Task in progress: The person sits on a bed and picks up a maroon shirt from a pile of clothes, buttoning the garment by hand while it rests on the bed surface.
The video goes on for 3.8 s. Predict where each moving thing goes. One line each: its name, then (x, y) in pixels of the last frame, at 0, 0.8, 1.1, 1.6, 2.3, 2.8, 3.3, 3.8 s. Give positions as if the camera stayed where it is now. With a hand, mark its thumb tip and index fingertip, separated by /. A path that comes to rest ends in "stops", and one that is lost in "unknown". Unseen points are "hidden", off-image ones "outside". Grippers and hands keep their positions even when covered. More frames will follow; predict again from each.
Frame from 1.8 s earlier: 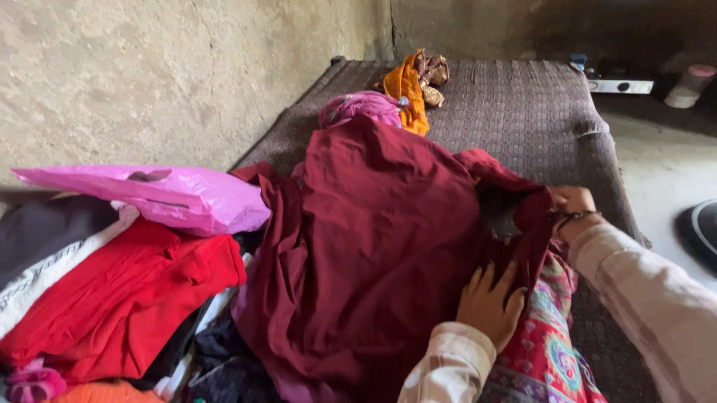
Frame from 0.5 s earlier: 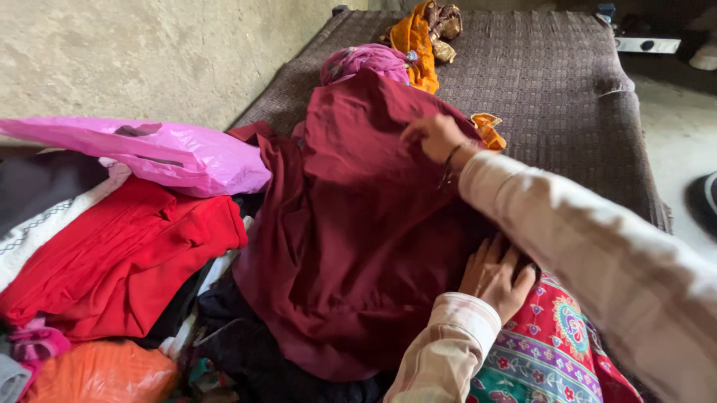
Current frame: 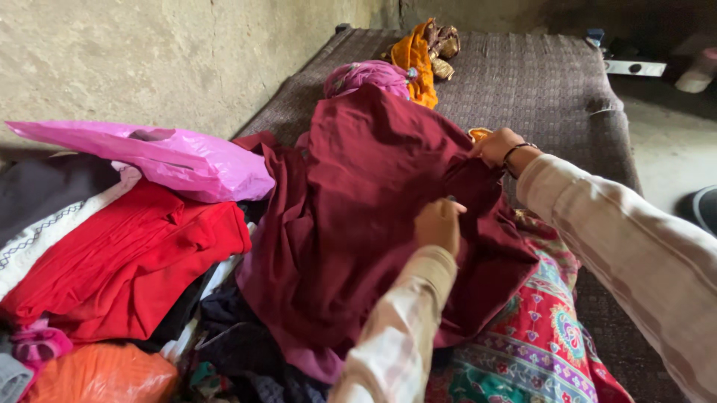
left hand: (453, 199)/(462, 208) (549, 260)/(533, 223) (555, 288)/(561, 250) (560, 309)/(573, 262) (419, 188)/(433, 191) (469, 251)/(462, 237) (515, 283)/(519, 268) (512, 291)/(491, 286)
right hand: (478, 157)/(472, 156) (585, 169)/(585, 155) (634, 157)/(646, 163) (654, 123)/(651, 128) (432, 152)/(431, 138) (503, 212)/(498, 212) (509, 229)/(497, 227) (494, 200)/(494, 192)

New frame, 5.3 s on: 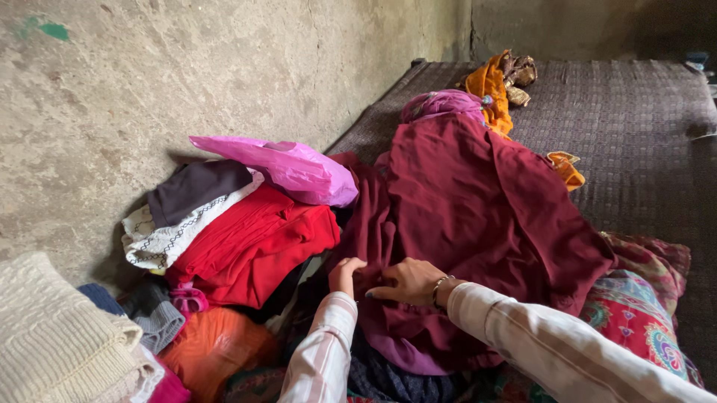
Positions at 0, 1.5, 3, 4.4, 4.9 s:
maroon shirt: (459, 229) (467, 218) (467, 214) (473, 224) (473, 227)
left hand: (360, 262)/(360, 265) (395, 178)/(389, 168) (415, 270)/(404, 232) (418, 273)/(404, 237) (382, 228)/(376, 235)
right hand: (372, 295)/(395, 288) (400, 293)/(406, 300) (400, 197)/(405, 180) (456, 186)/(450, 186) (423, 227)/(436, 204)

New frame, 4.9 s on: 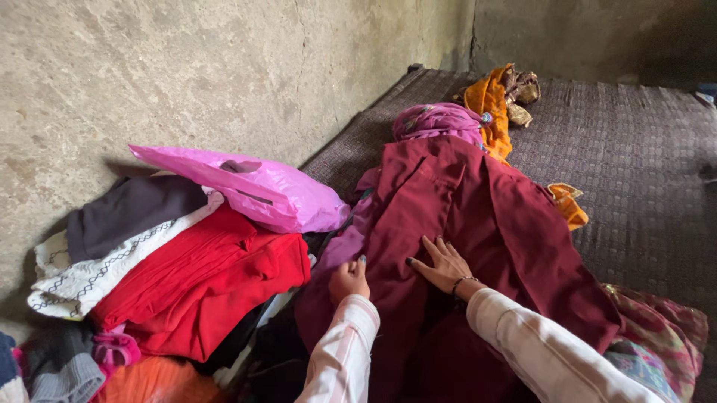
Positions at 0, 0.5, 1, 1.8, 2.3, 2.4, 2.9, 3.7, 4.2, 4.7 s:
maroon shirt: (465, 266) (450, 261) (460, 259) (453, 281) (453, 289) (452, 292) (450, 286) (468, 299) (447, 265) (449, 235)
left hand: (362, 258)/(356, 266) (331, 252)/(328, 259) (341, 253)/(335, 261) (383, 357)/(344, 339) (378, 346)/(360, 330) (369, 337)/(359, 323) (397, 377)/(381, 358) (386, 251)/(387, 249) (411, 184)/(400, 177) (394, 143)/(382, 129)
right hand: (409, 262)/(426, 235) (411, 239)/(421, 216) (392, 242)/(402, 221) (573, 289)/(584, 272) (576, 324)/(601, 312) (582, 307)/(606, 302) (579, 318)/(595, 303) (468, 226)/(467, 223) (433, 190)/(438, 186) (421, 135)/(418, 121)

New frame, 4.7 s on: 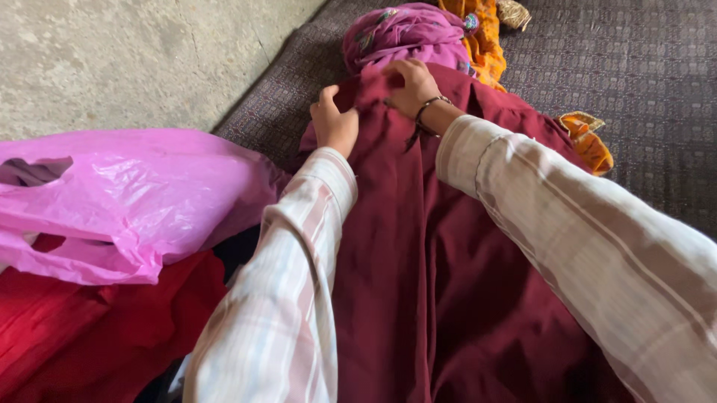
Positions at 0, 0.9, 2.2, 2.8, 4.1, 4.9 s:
maroon shirt: (443, 235) (484, 321) (473, 372) (474, 365) (450, 348) (445, 314)
left hand: (353, 109)/(334, 88) (408, 367)/(382, 328) outside outside (659, 364)/(625, 365) (658, 345)/(624, 331)
right hand: (392, 93)/(386, 71) (445, 308)/(443, 273) outside (666, 359)/(691, 333) (629, 357)/(619, 361) (689, 254)/(663, 252)

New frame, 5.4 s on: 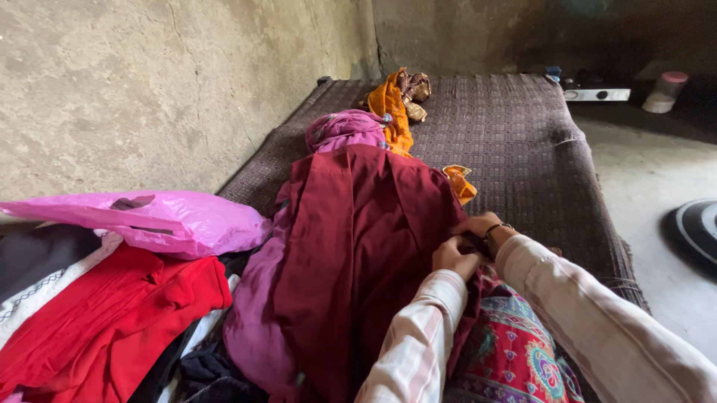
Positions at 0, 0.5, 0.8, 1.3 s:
maroon shirt: (367, 260) (370, 254) (368, 247) (371, 233)
left hand: (483, 255)/(475, 245) (442, 215)/(439, 219) (458, 188)/(433, 183) (442, 187)/(436, 170)
right hand: (453, 228)/(459, 233) (452, 225)/(456, 229) (444, 219)/(454, 213) (445, 222)/(442, 207)

